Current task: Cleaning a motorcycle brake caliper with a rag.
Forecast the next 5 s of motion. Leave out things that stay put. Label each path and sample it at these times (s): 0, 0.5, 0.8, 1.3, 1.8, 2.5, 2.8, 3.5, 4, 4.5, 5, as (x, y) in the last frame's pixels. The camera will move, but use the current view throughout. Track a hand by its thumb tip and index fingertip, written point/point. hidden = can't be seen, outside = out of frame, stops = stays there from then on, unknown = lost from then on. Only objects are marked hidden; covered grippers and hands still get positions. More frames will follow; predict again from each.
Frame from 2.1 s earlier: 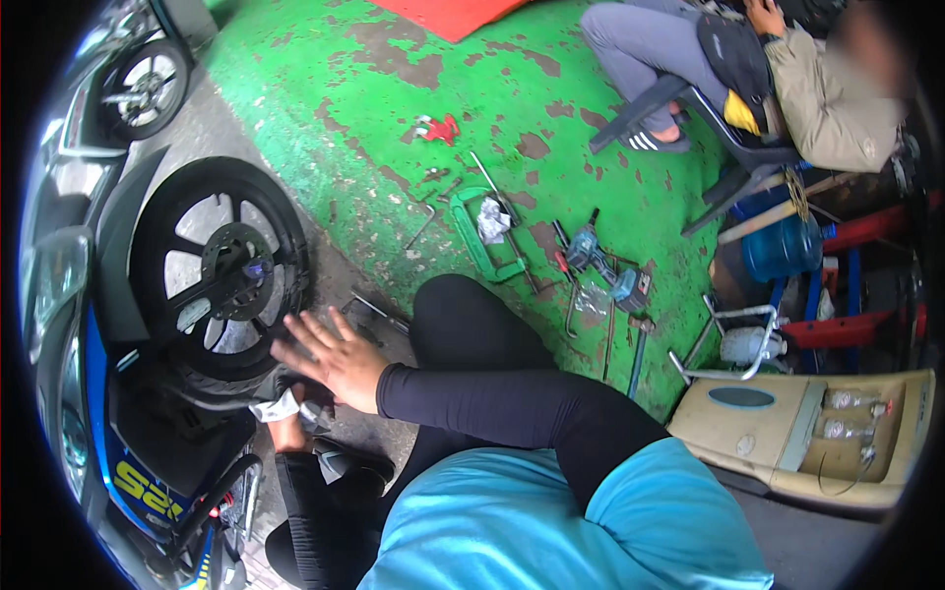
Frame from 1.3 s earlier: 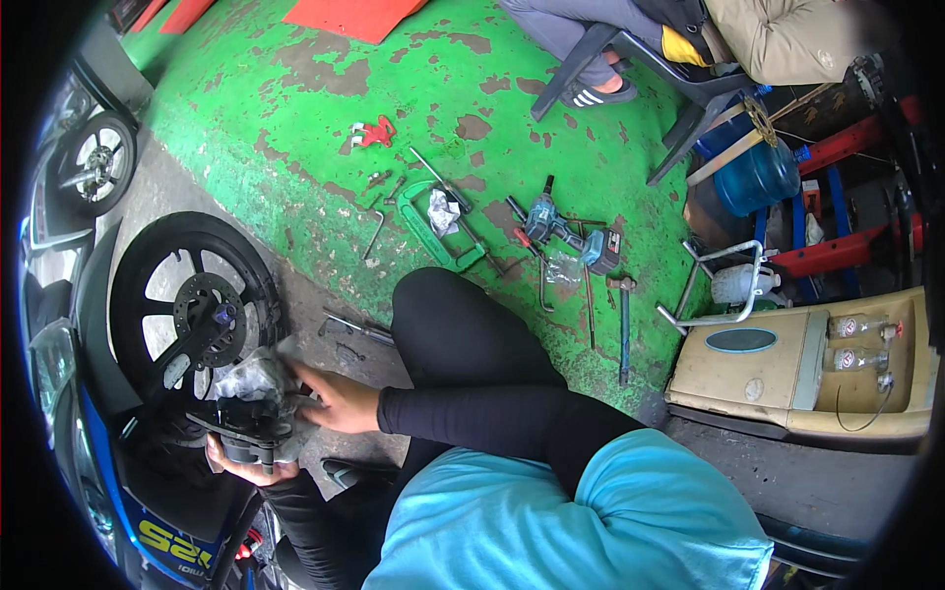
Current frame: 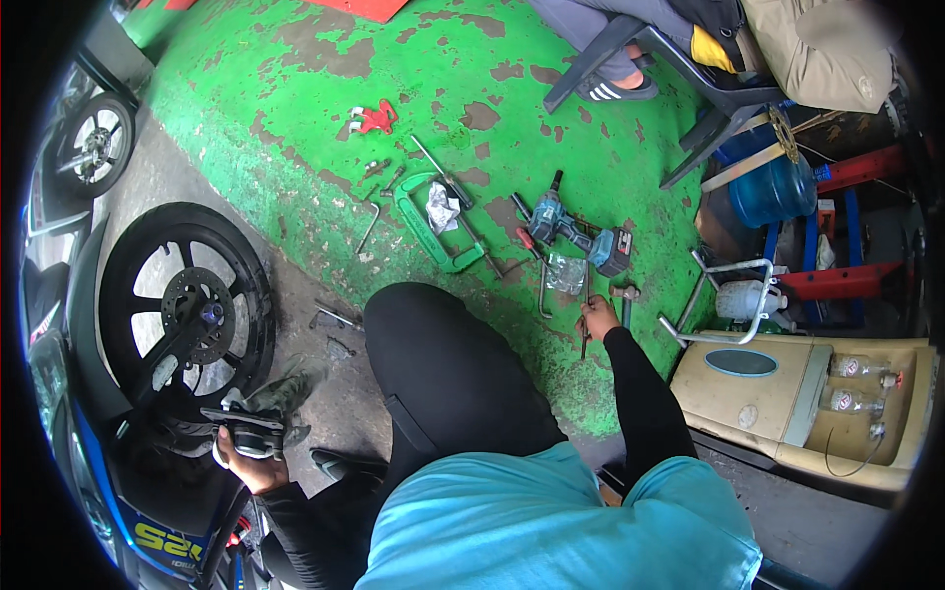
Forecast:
motorcycle brake caliper: (251, 431) (261, 425) (262, 422) (270, 431) (270, 408) (258, 386) (264, 378) (261, 380) (263, 380) (259, 372) (265, 358)
white rag: (222, 450) (229, 444) (233, 441) (242, 453) (258, 430) (265, 405) (274, 399) (274, 401) (275, 402) (273, 394) (272, 384)
T-handle socket wrench: (586, 307) (596, 261) (602, 261) (643, 188) (595, 155) (270, 375) (288, 376) (297, 384) (317, 428) (350, 394) (354, 379)
left hand: (217, 429)/(227, 408) (225, 422)/(236, 403) (229, 419)/(237, 402) (240, 428)/(243, 413) (264, 403)/(253, 392) (283, 386)/(279, 377) (289, 392)/(284, 370) (281, 391)/(279, 370) (280, 393)/(286, 378) (258, 373)/(263, 359) (260, 376)/(271, 363)
right hand: (584, 304)/(586, 307) (630, 288)/(620, 294) (613, 292)/(607, 302) (599, 229)/(602, 225) (592, 215)/(590, 207) (350, 384)/(386, 396) (367, 387)/(407, 394) (372, 393)/(417, 401) (379, 438)/(408, 431) (420, 410)/(454, 408) (422, 393)/(456, 391)

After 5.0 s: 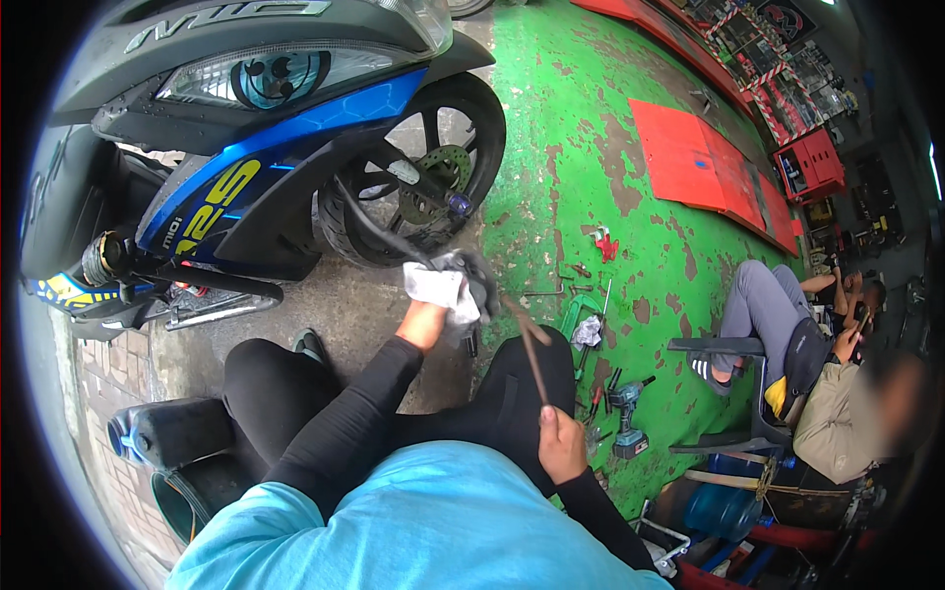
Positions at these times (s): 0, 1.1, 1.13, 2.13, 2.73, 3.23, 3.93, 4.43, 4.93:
motorcycle brake caliper: (464, 274) (459, 273) (455, 274) (455, 278) (459, 275) (459, 282) (442, 312) (440, 311) (460, 309)
white rag: (442, 289) (443, 292) (440, 293) (436, 295) (439, 290) (435, 297) (428, 349) (425, 352) (428, 336)
T-handle socket wrench: (533, 361) (518, 331) (521, 331) (551, 358) (521, 360) (529, 340) (589, 495) (560, 493) hidden
left hand: (447, 276)/(457, 281) (464, 286)/(464, 285) (462, 286)/(462, 285) (451, 291)/(449, 280) (451, 289)/(453, 279) (443, 294)/(448, 283) (401, 305)/(429, 278) (394, 289)/(442, 278) (419, 302)/(446, 280)
right hand: (545, 409)/(546, 427) (533, 381)/(534, 399) (537, 382)/(536, 401) (553, 407)/(544, 424) (544, 407)/(540, 427) (544, 388)/(540, 405) (587, 496)/(575, 504) (590, 474)/(589, 487) (508, 304)/(517, 324)

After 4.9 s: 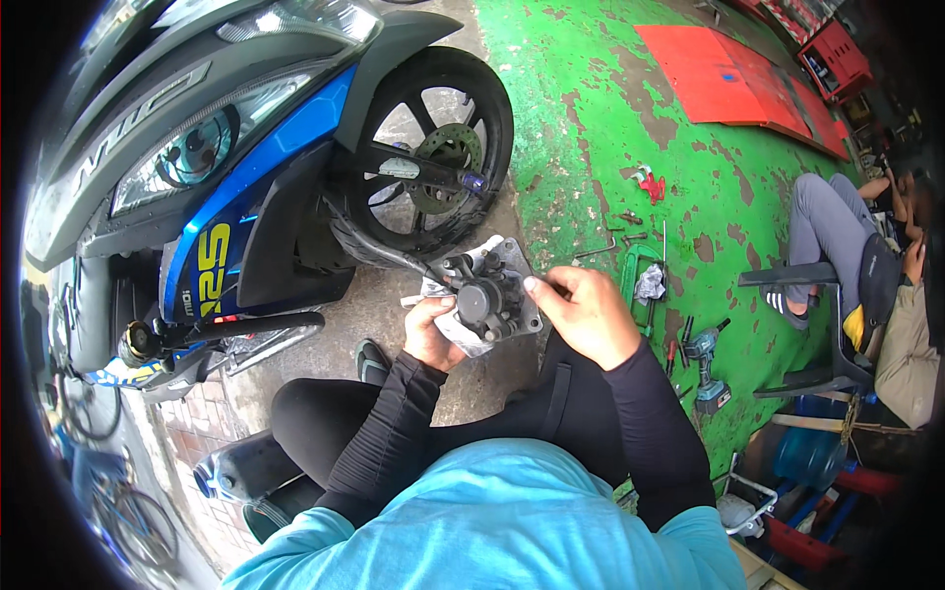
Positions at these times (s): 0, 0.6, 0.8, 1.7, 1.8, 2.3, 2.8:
motorcycle brake caliper: (489, 298) (465, 306) (462, 305) (441, 331) (443, 328) (454, 309) (425, 329)
white rag: (462, 333) (453, 326) (429, 310) (404, 316) (405, 313) (412, 300) (389, 315)
brake pad: (526, 288) (627, 228) (669, 260) hidden hidden hidden hidden
left hand: (444, 300)/(472, 269) (444, 303)/(461, 274) (439, 301)/(443, 281) (419, 318)/(430, 299) (421, 316)/(433, 298) (431, 305)/(439, 287) (404, 324)/(413, 307)
right hand: (538, 283)/(556, 301) (631, 251)/(643, 270) (666, 269)/(672, 285) (675, 340)/(680, 349) (678, 335)/(684, 344) (675, 293)/(685, 292) (539, 111)/(541, 54)

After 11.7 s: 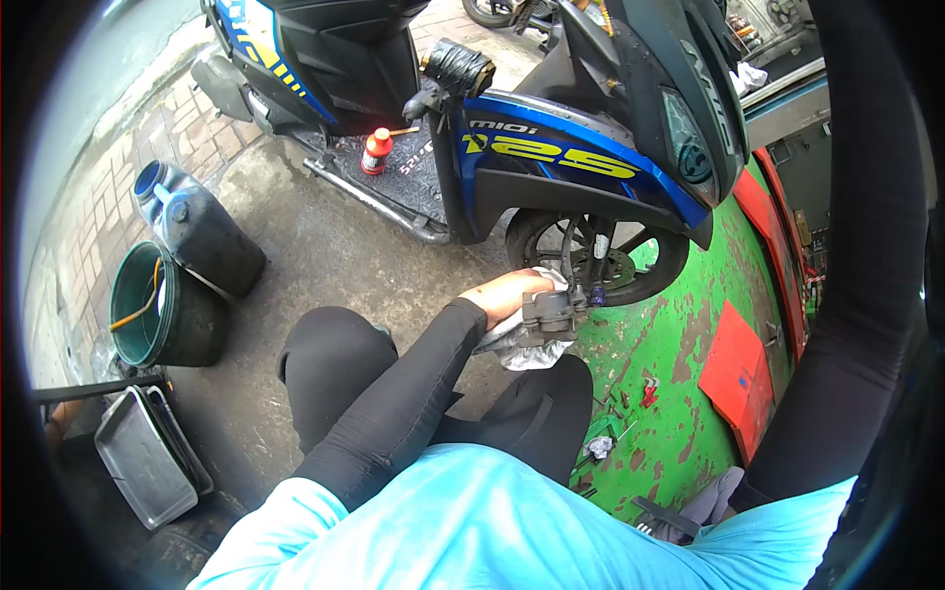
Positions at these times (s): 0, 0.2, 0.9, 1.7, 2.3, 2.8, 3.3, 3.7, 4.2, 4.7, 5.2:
motorcycle brake caliper: (546, 316) (540, 311) (557, 319) (584, 341) (578, 332) (556, 319) (559, 317) (547, 312) (534, 309) (525, 307) (519, 307)
white rag: (532, 351) (525, 347) (552, 367) (555, 382) (547, 370) (530, 359) (536, 356) (528, 348) (513, 344) (500, 347) (493, 348)
left hand: (555, 291)/(562, 306) (545, 289)/(554, 299) (558, 297)/(574, 299) (581, 326)/(575, 321) unknown

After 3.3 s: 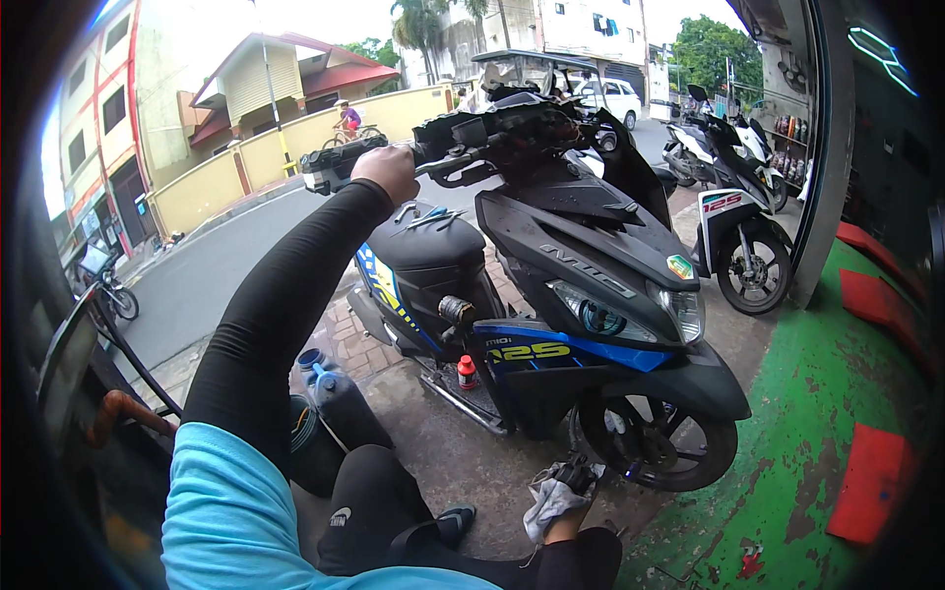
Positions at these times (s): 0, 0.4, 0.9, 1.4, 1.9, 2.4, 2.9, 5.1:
white rag: (551, 506) (552, 504) (548, 505) (538, 508) (529, 506) (536, 504) stops
black scooter handlebar: (487, 136) (486, 128) (453, 130) (445, 129) (442, 119) (451, 121) (449, 122) (463, 112)
left hand: (404, 179)/(399, 169) (402, 165)/(396, 162) (417, 181)/(394, 160) (405, 173)/(396, 147) (396, 156)/(387, 137) (402, 165)/(395, 140) (405, 177)/(400, 141) (403, 165)/(399, 134)
right hand: (604, 416)/(583, 412) (604, 440)/(582, 441) (593, 477)/(580, 477) (581, 481)/(569, 468) (550, 481)/(562, 468) (538, 482)/(578, 467) (545, 480)/(578, 466) (573, 474)/(577, 461)

